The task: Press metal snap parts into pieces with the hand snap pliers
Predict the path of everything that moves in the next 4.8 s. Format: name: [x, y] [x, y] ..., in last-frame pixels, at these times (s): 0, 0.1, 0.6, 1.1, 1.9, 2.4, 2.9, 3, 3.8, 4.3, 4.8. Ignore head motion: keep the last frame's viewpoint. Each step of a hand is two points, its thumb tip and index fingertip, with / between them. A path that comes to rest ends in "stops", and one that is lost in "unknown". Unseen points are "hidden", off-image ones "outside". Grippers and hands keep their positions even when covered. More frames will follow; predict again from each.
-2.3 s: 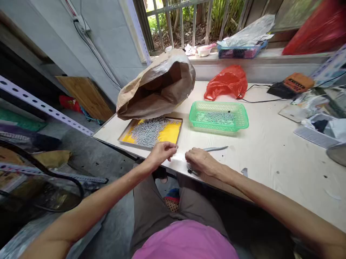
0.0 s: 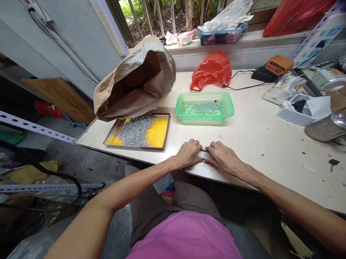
silver hand snap pliers: [202, 154] [203, 154] [192, 153] [191, 150] [191, 155] [193, 154] [195, 153] [194, 153] [194, 151] [194, 152] [202, 151]
left hand: [202, 160]/[200, 152] [203, 157]/[199, 153] [207, 166]/[213, 162] [195, 183]/[199, 181] [151, 131]/[153, 133] [186, 156]/[183, 160] [185, 160]/[181, 162] [185, 159]/[182, 162] [187, 157]/[183, 160] [186, 156]/[181, 159] [200, 157]/[199, 148]
right hand: [206, 159]/[208, 155] [205, 156]/[209, 157] [211, 140]/[211, 141] [176, 159]/[176, 160] [202, 161]/[199, 158] [203, 159]/[203, 160] [204, 159]/[203, 159] [204, 159]/[203, 158] [200, 158]/[201, 137] [202, 157]/[204, 144] [206, 159]/[208, 150]

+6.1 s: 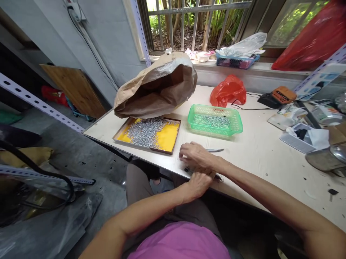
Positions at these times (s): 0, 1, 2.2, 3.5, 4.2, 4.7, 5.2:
left hand: [211, 176]/[216, 173] [169, 131]/[168, 133] [194, 166]/[190, 168] [215, 177]/[221, 174] [213, 185]/[217, 181] [163, 132]/[164, 134] [163, 129]/[163, 132]
right hand: [182, 157]/[182, 158] [210, 170]/[208, 170] [209, 168]/[210, 150] [220, 151]/[219, 151] [186, 167]/[187, 170] [224, 112]/[225, 104] [208, 168]/[205, 166]

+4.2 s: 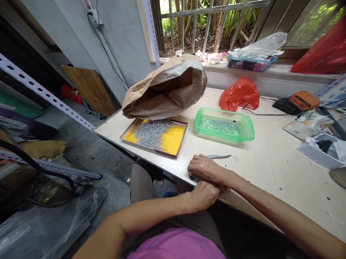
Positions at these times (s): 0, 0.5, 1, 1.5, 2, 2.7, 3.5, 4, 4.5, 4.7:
silver hand snap pliers: [207, 166] [206, 171] [204, 169] [207, 168] [206, 168] [207, 168] [214, 169] [206, 167] [209, 168] [210, 171]
left hand: [218, 193]/[224, 190] [169, 134]/[170, 136] [169, 131]/[169, 134] [198, 167]/[195, 169] [200, 174]/[194, 174] [199, 171]/[193, 172] [213, 172]/[210, 170] [219, 186]/[224, 182] [215, 191]/[220, 189] [206, 173]/[207, 174]
right hand: [191, 172]/[192, 175] [235, 117]/[236, 109] [214, 175]/[211, 172] [216, 176]/[213, 174] [216, 177]/[214, 175] [213, 176]/[215, 161] [214, 173]/[217, 174] [226, 158]/[227, 158] [191, 171]/[193, 173] [203, 144]/[200, 145]

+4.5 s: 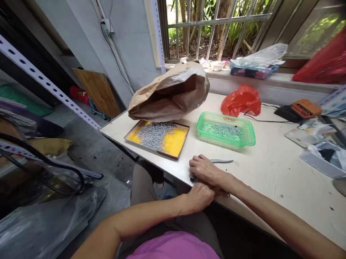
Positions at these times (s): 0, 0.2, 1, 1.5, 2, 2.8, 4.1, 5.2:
left hand: [215, 195]/[220, 193] [207, 176]/[208, 177] [170, 132]/[171, 135] [202, 171]/[199, 174] [203, 174]/[198, 178] [202, 179]/[196, 181] [216, 183]/[222, 178] [170, 134]/[170, 136]
right hand: [192, 173]/[193, 175] [204, 146]/[202, 148] [217, 174]/[216, 175] [222, 180]/[220, 181] [223, 181]/[222, 183] [218, 183]/[220, 159] [223, 177]/[223, 171] [222, 132]/[220, 132]

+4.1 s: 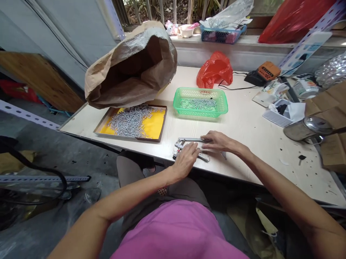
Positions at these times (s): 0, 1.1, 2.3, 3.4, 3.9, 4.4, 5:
silver hand snap pliers: [189, 146] [184, 151] [187, 147] [187, 148] [195, 146] [198, 145] [186, 145]
left hand: [195, 155]/[200, 150] [144, 119]/[145, 122] [182, 151]/[176, 154] [181, 155]/[175, 157] [193, 155]/[195, 143] [197, 146]/[195, 144] [197, 157]/[203, 154]
right hand: [201, 149]/[201, 143] [193, 106]/[192, 107] [195, 151]/[196, 153] [194, 156]/[195, 134] [196, 154]/[196, 137] [200, 146]/[202, 146] [203, 132]/[203, 133]

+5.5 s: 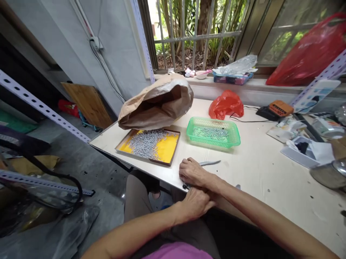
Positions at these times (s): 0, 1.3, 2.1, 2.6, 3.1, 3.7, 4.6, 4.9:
silver hand snap pliers: [199, 176] [198, 176] [200, 176] [200, 176] [201, 176] [208, 176] [201, 173] [200, 174]
left hand: [217, 207]/[216, 195] [170, 144]/[169, 144] [192, 177]/[188, 179] [191, 181]/[187, 182] [194, 183]/[188, 184] [205, 186]/[208, 172] [214, 188]/[220, 185] [219, 193]/[221, 186]
right hand: [181, 176]/[182, 177] [213, 170]/[209, 170] [210, 184]/[208, 184] [210, 184]/[208, 184] [210, 188]/[211, 161] [211, 185]/[213, 175] [218, 166]/[216, 164] [207, 163]/[206, 162]

